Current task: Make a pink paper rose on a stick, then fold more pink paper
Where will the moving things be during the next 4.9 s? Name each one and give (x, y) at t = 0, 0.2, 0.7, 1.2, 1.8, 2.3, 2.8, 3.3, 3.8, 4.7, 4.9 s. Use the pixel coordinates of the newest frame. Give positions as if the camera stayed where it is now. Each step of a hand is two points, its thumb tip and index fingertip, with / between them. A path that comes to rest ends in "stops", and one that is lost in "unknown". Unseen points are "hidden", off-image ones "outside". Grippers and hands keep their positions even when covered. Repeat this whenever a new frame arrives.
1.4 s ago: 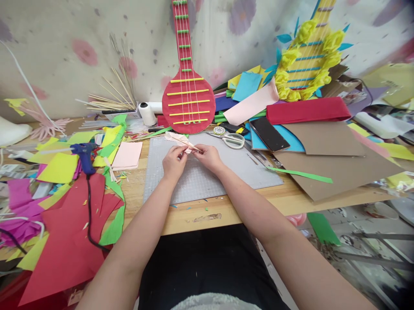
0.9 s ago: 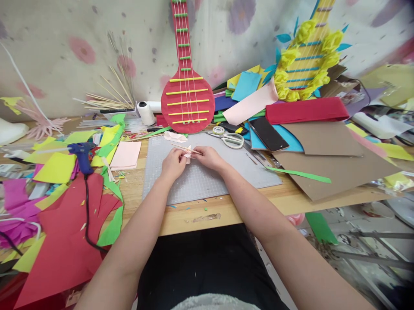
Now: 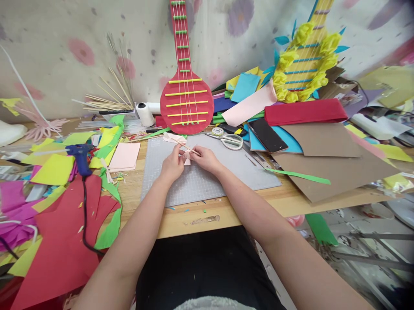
pink paper flower: (187, 156) (188, 156) (186, 157) (183, 158) (182, 147) (185, 148) (183, 150) (185, 149) stops
thin wooden stick: (190, 150) (190, 149) (190, 152) (189, 149) (190, 151) (189, 146) (200, 136) (194, 138) stops
left hand: (183, 157)/(184, 145) (187, 158)/(183, 145) (183, 160)/(184, 145) (175, 153)/(173, 145) (181, 153)/(175, 151) (184, 152)/(182, 151) (183, 154)/(185, 152) (184, 155)/(187, 153) (185, 157)/(188, 153) (186, 155)/(187, 153) (187, 154)/(187, 153)
right hand: (190, 154)/(191, 157) (191, 153)/(191, 156) (187, 155)/(188, 158) (187, 153)/(188, 157) (185, 155)/(187, 150) (185, 153)/(187, 148) (194, 144)/(193, 143) (191, 151)/(191, 152) stops

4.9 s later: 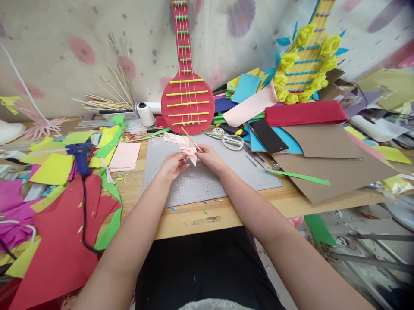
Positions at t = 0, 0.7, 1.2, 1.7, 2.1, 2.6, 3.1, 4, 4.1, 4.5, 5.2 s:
pink paper flower: (188, 150) (183, 147) (179, 147) (179, 148) (183, 148) (191, 146) (183, 151) (193, 147) stops
thin wooden stick: (193, 140) (200, 134) (193, 153) (193, 153) (194, 158) (198, 166) (196, 163) (193, 158) (194, 159) (196, 161) (199, 166)
left hand: (187, 154)/(188, 153) (184, 153)/(186, 150) (179, 152)/(179, 146) (181, 152)/(182, 148) (184, 154)/(186, 152) (186, 153)/(186, 153) (183, 153)/(185, 147) (185, 155)/(187, 152) stops
right hand: (192, 153)/(191, 152) (199, 141)/(198, 142) (190, 154)/(192, 158) (189, 153)/(193, 162) (186, 160)/(188, 143) (188, 151)/(192, 144) (186, 157)/(193, 149) (186, 155)/(187, 149) (186, 155)/(187, 149) stops

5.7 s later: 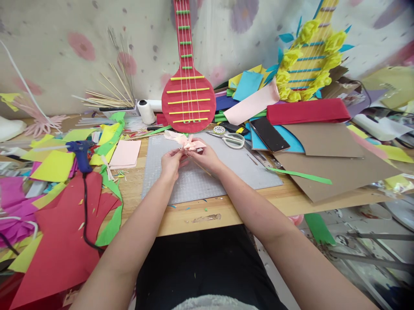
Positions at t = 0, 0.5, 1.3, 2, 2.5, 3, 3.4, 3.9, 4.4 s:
pink paper flower: (191, 145) (192, 143) (189, 151) (190, 155) (183, 133) (177, 136) (177, 136) (178, 137) (180, 137)
thin wooden stick: (200, 165) (201, 166) (166, 157) (168, 159) (184, 155) (184, 151) (186, 151) stops
left hand: (185, 149)/(183, 150) (188, 147)/(184, 149) (181, 145)/(182, 129) (183, 150)/(184, 145) (180, 136)/(177, 136) (175, 140)/(174, 140) (175, 140)/(176, 139) (176, 139)/(175, 140) (178, 143)/(178, 141)
right hand: (186, 152)/(187, 143) (187, 149)/(189, 142) (187, 139)/(187, 137) (186, 145)/(187, 143) (193, 139)/(196, 143) (186, 155)/(188, 155) (188, 153)/(189, 157) (188, 153)/(190, 155) (191, 151)/(193, 156)

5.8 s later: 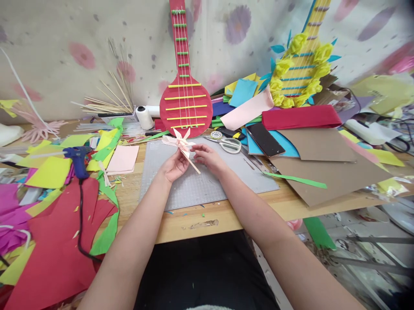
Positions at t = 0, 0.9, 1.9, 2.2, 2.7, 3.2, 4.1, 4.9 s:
pink paper flower: (181, 143) (192, 151) (179, 146) stops
thin wooden stick: (191, 162) (198, 174) (189, 156) stops
left hand: (180, 149)/(183, 146) (187, 153)/(189, 151) (176, 148)/(177, 147) (175, 148)/(176, 149) (176, 149)/(176, 151) (175, 147)/(177, 152) (181, 151)/(177, 150) (182, 150)/(178, 151)
right hand: (194, 151)/(191, 148) (194, 157)/(193, 156) (191, 157)/(194, 160) (190, 158)/(192, 163) (190, 158)/(190, 165) (188, 159)/(189, 161) stops

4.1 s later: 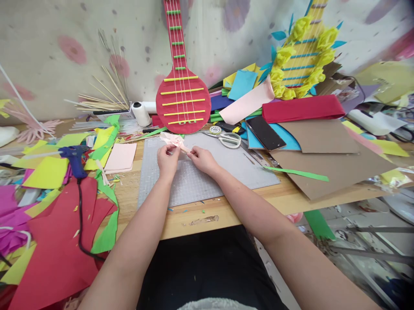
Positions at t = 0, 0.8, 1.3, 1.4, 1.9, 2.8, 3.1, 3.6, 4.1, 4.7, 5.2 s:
thin wooden stick: (186, 152) (186, 153) (186, 152) (186, 152) (185, 153) (184, 154) (185, 153) (184, 153) (186, 152) (184, 154) (190, 142)
left hand: (179, 148)/(175, 147) (180, 147)/(176, 147) (176, 145)/(175, 146) (174, 144)/(175, 146) (172, 146)/(175, 148) (172, 146)/(173, 149) (176, 147)/(175, 148) (179, 147)/(177, 150) (179, 147)/(177, 148) (171, 146)/(169, 146) (181, 151)/(179, 150)
right hand: (188, 154)/(190, 157) (186, 155)/(188, 155) (186, 155)/(188, 156) (186, 155)/(188, 156) (185, 156)/(186, 159) (185, 156)/(184, 159) (186, 154)/(185, 157) (184, 157)/(184, 158) (185, 155)/(187, 155) (186, 158)/(188, 156) (190, 150)/(192, 149)

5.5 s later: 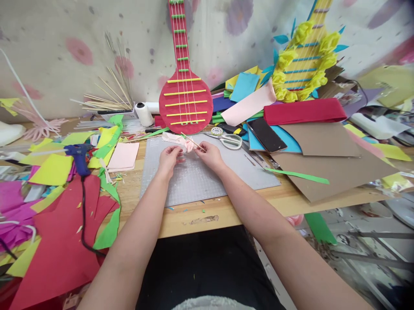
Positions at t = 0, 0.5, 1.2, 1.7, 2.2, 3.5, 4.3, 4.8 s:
thin wooden stick: (193, 143) (194, 142) (196, 142) (198, 135) (201, 135) (192, 141) (188, 145) (187, 144)
left hand: (182, 147)/(180, 148) (188, 155)/(192, 145) (185, 153)/(189, 146) (180, 151)/(185, 145) (185, 156)/(192, 158) (183, 146)/(182, 148) (186, 151)/(185, 148) (184, 150)/(181, 147)
right hand: (194, 149)/(197, 152) (194, 150)/(197, 153) (195, 150)/(199, 152) (197, 147)/(200, 150) (200, 142)/(199, 143) (196, 151)/(195, 152) stops

